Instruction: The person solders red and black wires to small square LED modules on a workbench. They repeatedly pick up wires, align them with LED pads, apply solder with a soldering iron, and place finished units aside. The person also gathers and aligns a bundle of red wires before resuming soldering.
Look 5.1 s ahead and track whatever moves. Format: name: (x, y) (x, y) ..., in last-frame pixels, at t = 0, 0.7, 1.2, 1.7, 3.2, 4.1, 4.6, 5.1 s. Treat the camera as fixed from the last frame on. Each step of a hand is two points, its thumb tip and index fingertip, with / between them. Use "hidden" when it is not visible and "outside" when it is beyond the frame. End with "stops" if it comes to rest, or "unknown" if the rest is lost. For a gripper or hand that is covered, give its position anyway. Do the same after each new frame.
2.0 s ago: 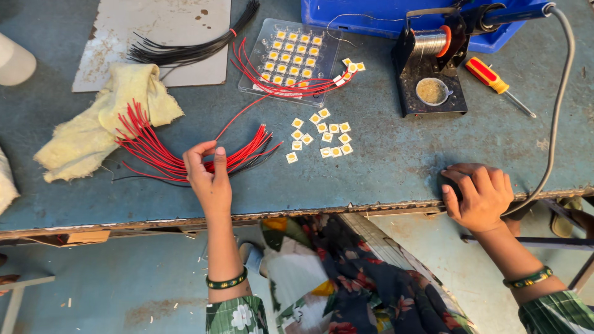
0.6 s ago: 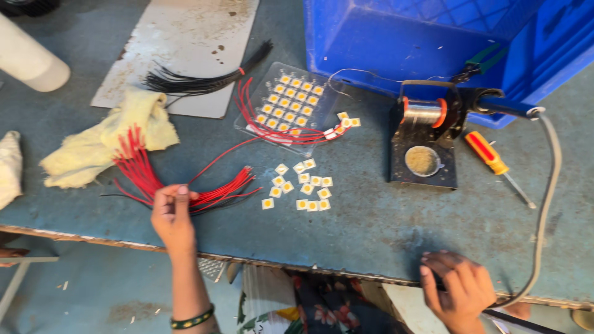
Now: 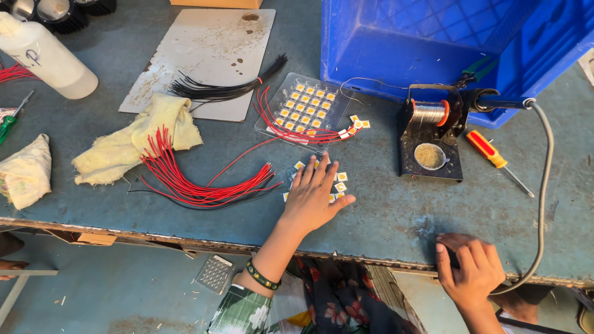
blue soldering iron: (495, 103) (495, 103) (495, 103) (495, 103) (451, 163) (426, 178) (407, 207) (425, 181)
single red wire: hidden hidden hidden hidden (202, 203) (215, 205) (219, 208) (229, 214)
bunch of loose square LED modules: (320, 183) (342, 200) stops
left hand: (353, 198)/(334, 161) (376, 246)/(367, 201) (335, 195)/(319, 169) (313, 220)/(318, 210) (269, 194)/(266, 188) (311, 225)/(307, 221) (313, 225)/(311, 220) (324, 231)/(322, 225)
right hand: (442, 241)/(442, 241) (442, 242)/(443, 243) (441, 243)/(443, 245) (464, 155)/(505, 131) (455, 164)/(450, 164) (424, 192)/(423, 173) (402, 219)/(400, 200) (431, 196)/(432, 176)

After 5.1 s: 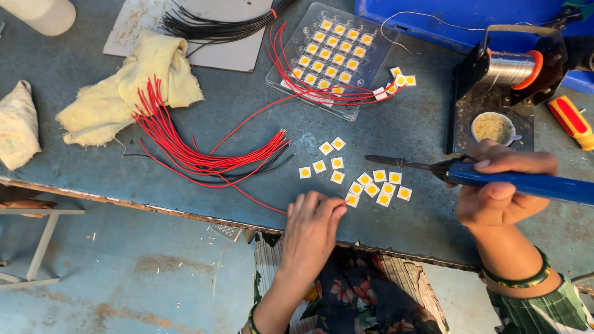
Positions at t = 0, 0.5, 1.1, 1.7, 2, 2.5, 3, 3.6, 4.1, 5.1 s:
blue soldering iron: (497, 177) (508, 171) (521, 163) (552, 115) outside outside (590, 129) outside outside (501, 68)
single red wire: (237, 187) (244, 191) (239, 196) (235, 198) (234, 201) (239, 204) (243, 206) (239, 204) (242, 205) (246, 205)
left hand: (345, 211)/(343, 204) (357, 211)/(366, 193) (354, 211)/(344, 194) (333, 198)/(330, 190) (339, 208)/(334, 201) (341, 208)/(336, 202) (342, 206)/(337, 201) (343, 209)/(337, 203) (343, 208)/(338, 203) (347, 205)/(341, 199)
right hand: (499, 196)/(500, 163) (507, 186)/(507, 153) (518, 174)/(517, 141) outside/(570, 114) outside outside outside/(593, 123) outside outside (478, 61)/(491, 53)

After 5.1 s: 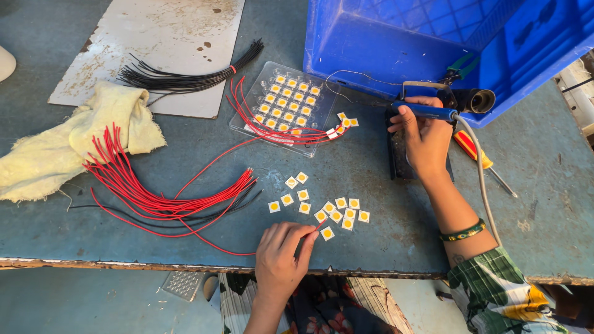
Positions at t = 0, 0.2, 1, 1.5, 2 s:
blue soldering iron: (418, 110) (418, 110) (459, 140) (431, 192) (435, 187)
left hand: (316, 234)/(309, 228) (316, 234)/(309, 228) (315, 231)/(310, 227) (312, 242)/(308, 236) (319, 243)/(318, 238)
right hand: (401, 106)/(408, 100) (400, 107)/(407, 102) (501, 131)/(465, 141) (452, 193)/(428, 184) (468, 188)/(442, 177)

